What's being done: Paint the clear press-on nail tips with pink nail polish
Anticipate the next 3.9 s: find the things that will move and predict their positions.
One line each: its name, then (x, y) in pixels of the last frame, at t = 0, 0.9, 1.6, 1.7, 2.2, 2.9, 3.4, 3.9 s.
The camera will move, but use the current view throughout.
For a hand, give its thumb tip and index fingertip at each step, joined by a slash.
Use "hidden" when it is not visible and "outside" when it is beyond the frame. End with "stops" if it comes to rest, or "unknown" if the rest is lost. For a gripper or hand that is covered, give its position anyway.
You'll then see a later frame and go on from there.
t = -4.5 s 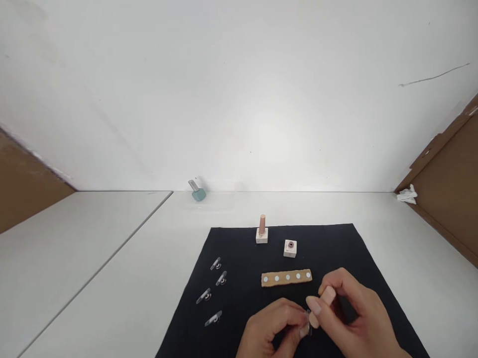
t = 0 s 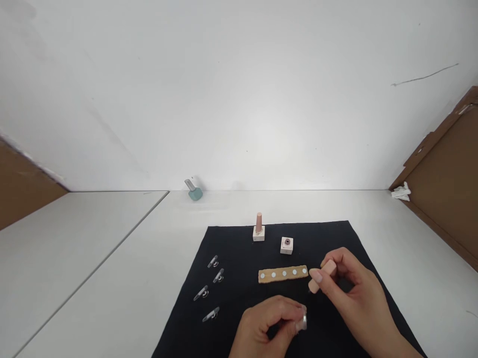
pink nail polish brush cap: (322, 276) (315, 296) (317, 292) (324, 280) (316, 295) (355, 245) (369, 244) (364, 247)
clear nail tip on stand: (304, 318) (304, 318) (304, 313) (304, 313) (307, 322) (316, 315) (321, 273) (318, 270)
left hand: (301, 319)/(312, 326) (298, 316)/(307, 330) (297, 317)/(308, 328) (298, 317)/(308, 327) (301, 317)/(310, 329) (308, 312)/(314, 318) (308, 269)/(314, 277) (304, 268)/(310, 276)
right hand: (313, 269)/(325, 280) (303, 288)/(319, 299) (305, 283)/(320, 295) (311, 273)/(326, 286) (303, 287)/(319, 298) (348, 230)/(357, 249) (361, 230)/(366, 247) (358, 232)/(362, 251)

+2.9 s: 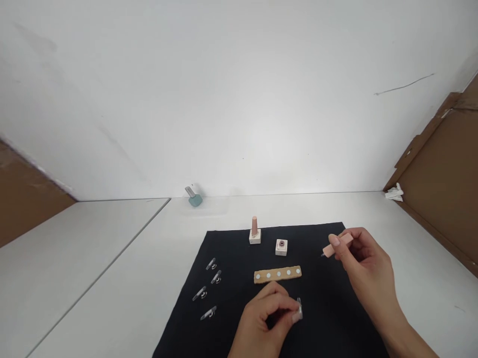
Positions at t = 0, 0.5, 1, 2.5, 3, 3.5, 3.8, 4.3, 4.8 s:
pink nail polish brush cap: (338, 245) (349, 244) (345, 246) (321, 253) (325, 259) (322, 250) (323, 247) (323, 245) (319, 246)
open square nail polish bottle: (282, 248) (282, 248) (282, 248) (283, 246) (293, 248) (296, 254) stops
clear nail tip on stand: (300, 309) (303, 270) (301, 268) stops
left hand: (297, 309)/(302, 315) (299, 269)/(305, 277) (296, 269)/(302, 276) (280, 250)/(285, 236) (286, 254)/(297, 238) (291, 258)/(304, 243) (299, 263)/(300, 237) (298, 260)/(302, 241) (296, 261)/(306, 245)
right hand: (331, 232)/(340, 248) (342, 231)/(348, 246) (339, 233)/(344, 250) (322, 249)/(321, 248) (327, 259)/(326, 260) (321, 248)/(321, 249) (323, 245)/(319, 242) (323, 239)/(318, 242) (320, 241)/(316, 243)

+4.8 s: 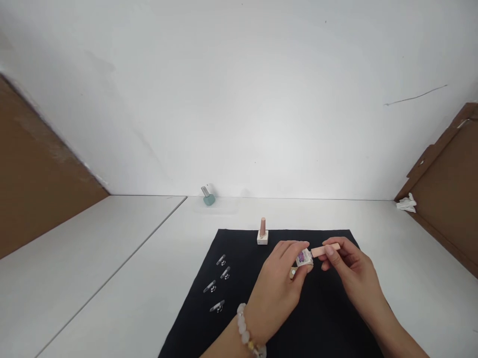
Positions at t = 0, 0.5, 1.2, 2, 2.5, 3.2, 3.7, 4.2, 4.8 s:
pink nail polish brush cap: (326, 250) (327, 249) (327, 250) (343, 239) (341, 241) (335, 245) stops
open square nail polish bottle: (304, 259) (307, 260) (308, 260) (296, 245) stops
left hand: (302, 262)/(313, 247) (306, 264)/(314, 249) (305, 262)/(319, 253) (296, 246)/(301, 233) (301, 250)/(305, 235) (198, 323)/(213, 318) (216, 310)/(224, 315) (205, 316)/(205, 308) (223, 276)/(227, 278)
right hand: (326, 244)/(322, 246) (325, 241)/(320, 243) (325, 242)/(321, 251) (343, 231)/(338, 238) (339, 236)/(337, 240) (334, 241)/(332, 243) (333, 242)/(330, 244) (333, 240)/(328, 242) (337, 240)/(331, 244)

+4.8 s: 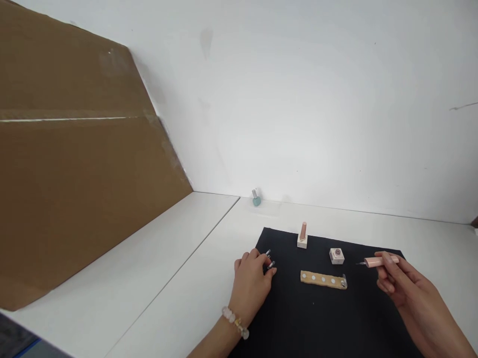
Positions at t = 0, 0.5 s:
clear nail tip on stand: (271, 265) (306, 289)
left hand: (268, 267)/(271, 269) (300, 282)/(304, 293)

